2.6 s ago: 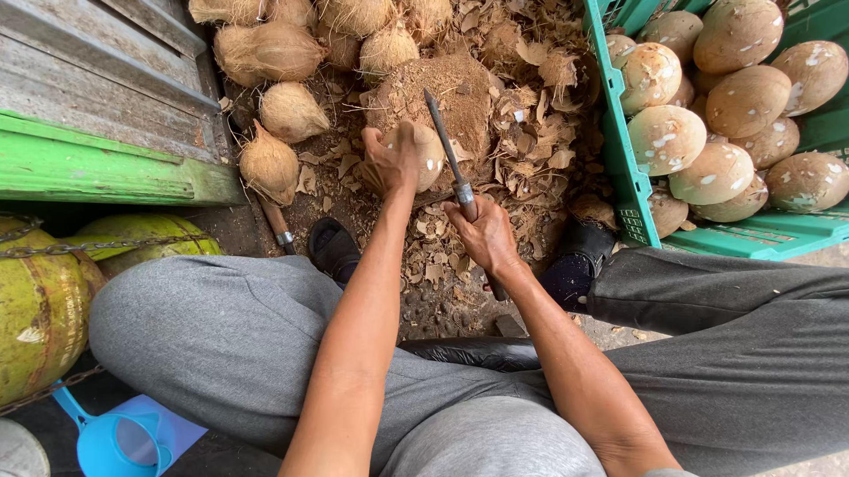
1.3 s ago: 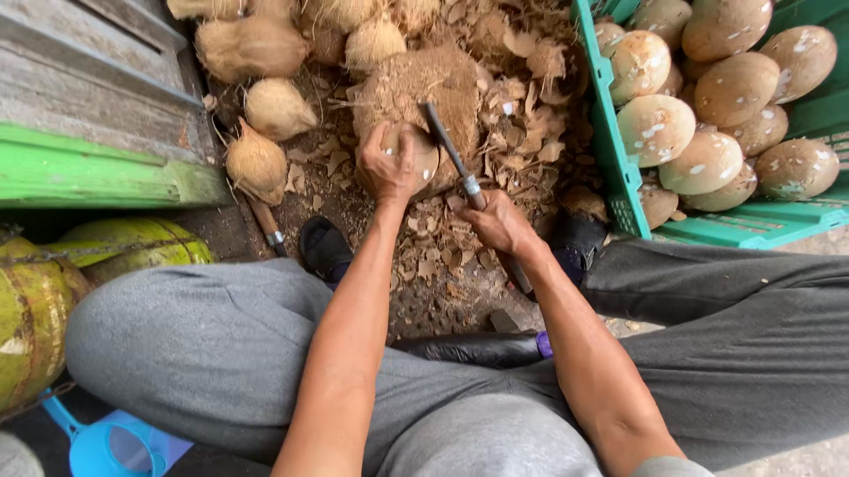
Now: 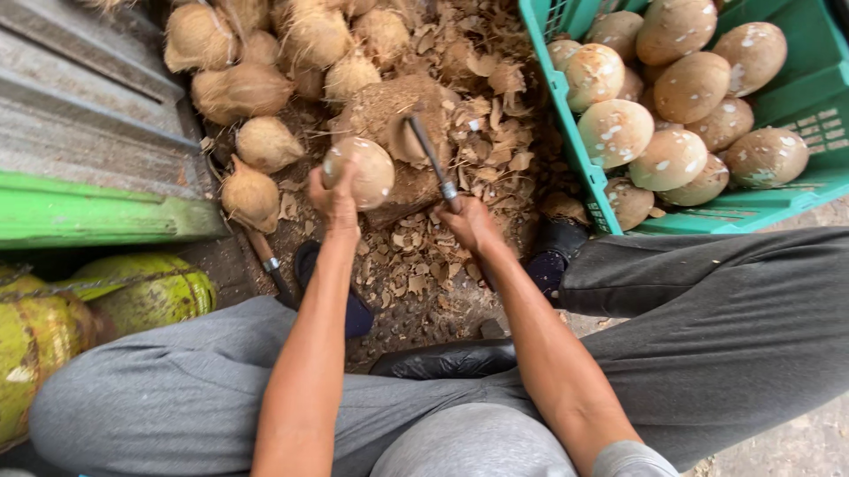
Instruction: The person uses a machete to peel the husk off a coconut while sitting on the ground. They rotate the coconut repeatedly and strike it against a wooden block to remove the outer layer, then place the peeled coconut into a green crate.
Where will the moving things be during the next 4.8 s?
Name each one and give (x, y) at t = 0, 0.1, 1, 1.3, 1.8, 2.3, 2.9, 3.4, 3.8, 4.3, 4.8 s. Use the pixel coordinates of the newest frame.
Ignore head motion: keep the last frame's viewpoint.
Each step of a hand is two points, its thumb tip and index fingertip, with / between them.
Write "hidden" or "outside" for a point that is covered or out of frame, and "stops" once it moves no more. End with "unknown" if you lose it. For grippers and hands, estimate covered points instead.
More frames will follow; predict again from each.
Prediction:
machete with wooden handle: (447, 188) (433, 196) (478, 207) (517, 213) (530, 281) (520, 284) (477, 215) (560, 171) (522, 163) (546, 149) (513, 179)
smooth peeled coconut: (358, 174) (350, 155) outside stops
brown fibrous coconut: (252, 91) (252, 91) (252, 91) (252, 91) (252, 91) (303, 57) (325, 130) (416, 169) (415, 171) (424, 158) (418, 156)
curved coconut shell piece: (407, 140) (407, 140) (407, 140) (407, 140) (407, 140) (407, 140) (457, 157) (544, 108) hidden hidden hidden
left hand: (356, 164)/(337, 163) (348, 145)/(326, 144) (419, 82)/(411, 84) (361, 134)/(353, 136) (338, 92)/outside (331, 101)/(282, 23) (359, 116)/(295, 113) (451, 189)/(407, 146) (408, 139)/(408, 153) (409, 130)/(406, 147) (411, 132)/(407, 147)
right hand: (435, 213)/(450, 224) (423, 219)/(440, 229) (457, 222)/(468, 239) (486, 223)/(492, 241) (499, 279)/(500, 302) (494, 286)/(499, 313) (468, 242)/(479, 254) (536, 190)/(540, 203) (506, 180)/(513, 185) (507, 172)/(510, 197) (488, 177)/(492, 205)

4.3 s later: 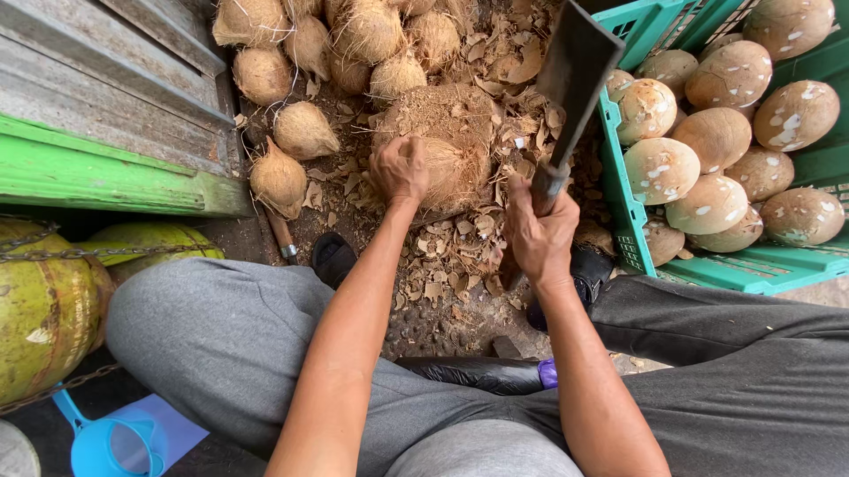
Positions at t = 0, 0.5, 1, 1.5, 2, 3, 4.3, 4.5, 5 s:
machete with wooden handle: (553, 170) (521, 195) (489, 217) (513, 190) (520, 175) (482, 189) (474, 224) (527, 185) (527, 193)
brown fibrous coconut: (431, 174) (424, 172) (417, 165) (434, 164) (430, 171) (410, 164) (419, 186) (420, 185) (414, 183)
left hand: (414, 141)/(411, 157) (416, 143)/(411, 158) (418, 126)/(391, 133) (428, 121)/(412, 116) (425, 140)/(413, 150) (389, 136)/(391, 155) (388, 142)/(390, 164) (393, 158)/(398, 169) (388, 156)/(395, 169)
right hand: (514, 190)/(515, 215) (494, 193)/(496, 221) (472, 229)/(489, 243) (489, 207)/(505, 223) (495, 191)/(507, 213) (473, 216)/(481, 233) (464, 238)/(479, 250) (491, 202)/(498, 228) (489, 197)/(496, 226)

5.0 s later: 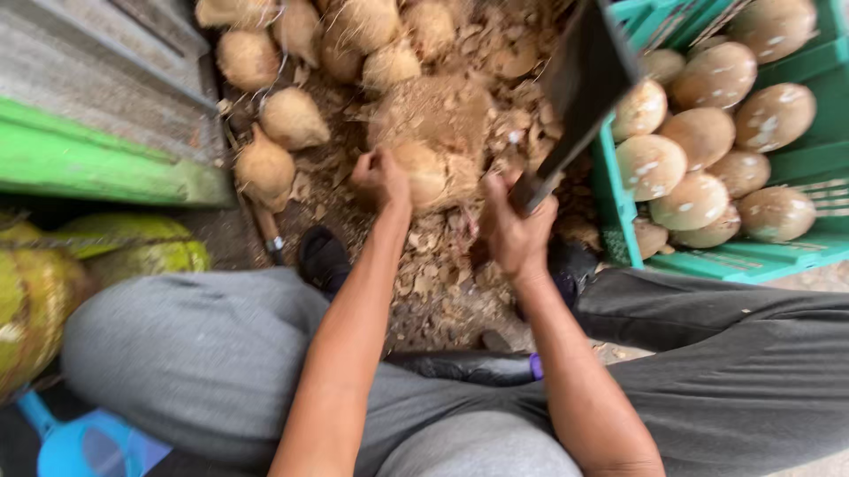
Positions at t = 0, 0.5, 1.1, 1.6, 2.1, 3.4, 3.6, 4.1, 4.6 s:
machete with wooden handle: (537, 183) (500, 204) (523, 175) stops
brown fibrous coconut: (411, 178) (406, 178) (401, 193) (416, 195) (407, 190) (391, 169) (395, 175) stops
tuft of coconut husk fibres: (460, 179) (460, 179) (450, 206) (448, 211) (438, 220) (615, 166) (495, 134) (459, 120) hidden
left hand: (386, 150)/(393, 162) (379, 143)/(384, 160) (384, 154)/(375, 166) (409, 167)/(380, 156) (436, 168)/(401, 158) (406, 146)/(390, 148) (411, 147)/(387, 153) (409, 151)/(382, 148) (425, 162)/(383, 145)
right hand: (491, 191)/(496, 220) (461, 213)/(470, 227) (512, 192)/(525, 205) (431, 208)/(458, 181) (419, 240)/(438, 222) (609, 175)/(611, 170) (509, 164)/(509, 130) (485, 127)/(481, 127) (639, 13)/(647, 19)

